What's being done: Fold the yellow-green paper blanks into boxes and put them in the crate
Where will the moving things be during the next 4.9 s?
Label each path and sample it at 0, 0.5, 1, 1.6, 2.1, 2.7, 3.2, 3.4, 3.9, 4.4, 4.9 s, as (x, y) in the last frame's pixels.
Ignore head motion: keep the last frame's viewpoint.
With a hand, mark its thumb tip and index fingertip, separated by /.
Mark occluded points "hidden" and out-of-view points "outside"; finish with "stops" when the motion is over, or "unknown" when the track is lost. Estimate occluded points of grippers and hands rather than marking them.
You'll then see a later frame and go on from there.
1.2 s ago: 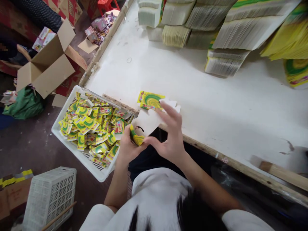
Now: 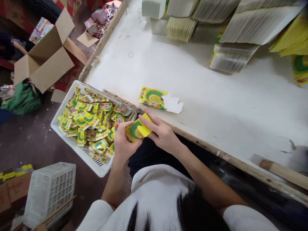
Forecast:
yellow-green paper box blank: (138, 129) (140, 129) (102, 126) hidden hidden hidden hidden hidden hidden hidden hidden
yellow-green paper box blank: (155, 98) (155, 98) (154, 98) (132, 124) (128, 134) (123, 131) (121, 132) (121, 130) (140, 120) (144, 135) (140, 134)
left hand: (144, 136)/(134, 122) (141, 133)/(137, 123) (105, 129)/(95, 123) (131, 129)/(131, 112) unknown
right hand: (146, 129)/(139, 117) (146, 133)/(138, 130) (156, 108)/(156, 97) (148, 127)/(143, 121) (135, 137)/(142, 133) (133, 138)/(139, 132) (129, 149)/(130, 131) (130, 145)/(129, 131) (154, 122)/(145, 121) (149, 133)/(155, 110) (144, 138)/(136, 121)

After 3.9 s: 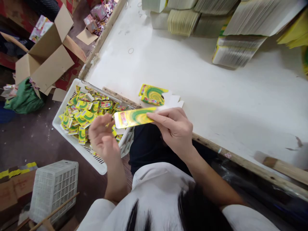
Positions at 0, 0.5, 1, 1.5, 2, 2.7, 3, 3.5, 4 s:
yellow-green paper box blank: (138, 117) (143, 133) (139, 131) (141, 129) (111, 121) hidden hidden hidden hidden
yellow-green paper box blank: (154, 95) (154, 95) (154, 95) (154, 95) (154, 95) (121, 131) (114, 134) (119, 129) (139, 129)
left hand: (111, 133)/(104, 122) (150, 137)/(142, 119) (147, 133)/(139, 118) (143, 136)/(137, 122) (121, 128)/(104, 118) (113, 131)/(127, 116) (101, 133)/(119, 127) (120, 132)/(125, 121) (101, 151)/(98, 124)
right hand: (153, 119)/(144, 118) (148, 130)/(154, 107) (144, 135)/(134, 119) (150, 134)/(141, 131) (150, 116)/(149, 102) (138, 138)/(134, 132) (128, 154)/(125, 136) (131, 142)/(125, 136) (153, 128)/(143, 130)

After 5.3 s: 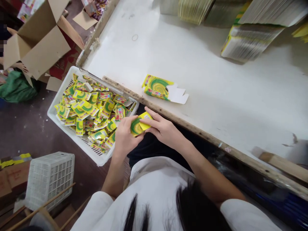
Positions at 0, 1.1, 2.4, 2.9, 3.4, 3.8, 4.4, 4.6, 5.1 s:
yellow-green paper box blank: (141, 124) (109, 110) (109, 110) (109, 110) (109, 110) (109, 110) (109, 110) (109, 110) hidden
yellow-green paper box blank: (158, 87) (159, 89) (143, 121) (148, 128) (147, 125) (145, 124) (144, 122) (142, 121) (109, 116)
left hand: (143, 130)/(139, 118) (148, 125)/(140, 110) (151, 131)/(141, 111) (156, 132)/(150, 115) (155, 131)/(143, 116) (152, 130)/(143, 118) (147, 129)/(140, 114) (143, 128)/(135, 115) (137, 125)/(129, 112)
right hand: (148, 127)/(139, 120) (165, 102)/(167, 95) (149, 126)/(145, 117) (147, 122)/(140, 108) (141, 134)/(142, 105) (144, 129)/(141, 107) (152, 126)/(143, 121) (147, 127)/(141, 118) (164, 96)/(165, 86)

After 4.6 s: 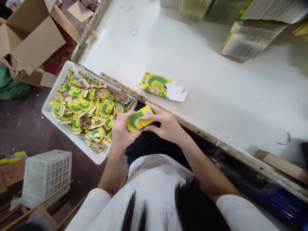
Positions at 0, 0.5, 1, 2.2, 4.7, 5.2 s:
yellow-green paper box blank: (140, 119) (106, 114) (106, 114) (106, 114) hidden hidden
yellow-green paper box blank: (157, 85) (157, 83) (116, 117) (147, 122) (107, 116) (107, 116)
left hand: (141, 126)/(133, 113) (135, 123)/(127, 110) (104, 115)/(124, 105) (155, 132)/(142, 112) (111, 128)/(94, 117) (137, 129)/(128, 116)
right hand: (145, 125)/(139, 116) (163, 94)/(164, 84) (128, 138)/(125, 123) unknown

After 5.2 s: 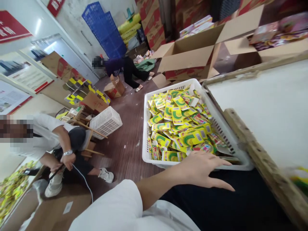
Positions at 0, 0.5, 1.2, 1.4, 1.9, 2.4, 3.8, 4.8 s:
yellow-green paper box blank: hidden (243, 175) (263, 190) (266, 188) (271, 208) (277, 230) (249, 190) hidden
left hand: (236, 192)/(235, 168) (264, 189)/(277, 184) (283, 201)/(256, 174) (254, 174)/(251, 180) (277, 200)/(262, 153) outside/(285, 207) (236, 199)/(252, 183) (245, 197)/(249, 180)

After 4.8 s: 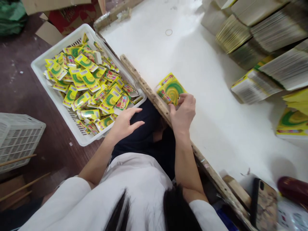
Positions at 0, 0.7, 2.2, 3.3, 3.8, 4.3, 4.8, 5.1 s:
yellow-green paper box blank: (172, 90) (130, 108) (149, 120) (95, 94) (91, 109) stops
yellow-green paper box blank: hidden (171, 92) (171, 92) (174, 91) (158, 94) (131, 111) (141, 114) (150, 113)
left hand: (144, 122)/(143, 111) (124, 108)/(140, 109) (150, 128)/(150, 111) (114, 106)/(97, 86) (152, 128)/(150, 102) (134, 115)/(141, 110) (136, 111)/(139, 111) (147, 130)/(133, 93)
right hand: (173, 104)/(179, 97) (137, 123)/(143, 111) (147, 125)/(150, 101) (174, 105)/(179, 97) (158, 112)/(173, 102) (139, 124)/(143, 114) (146, 122)/(148, 120) (163, 117)/(155, 113)

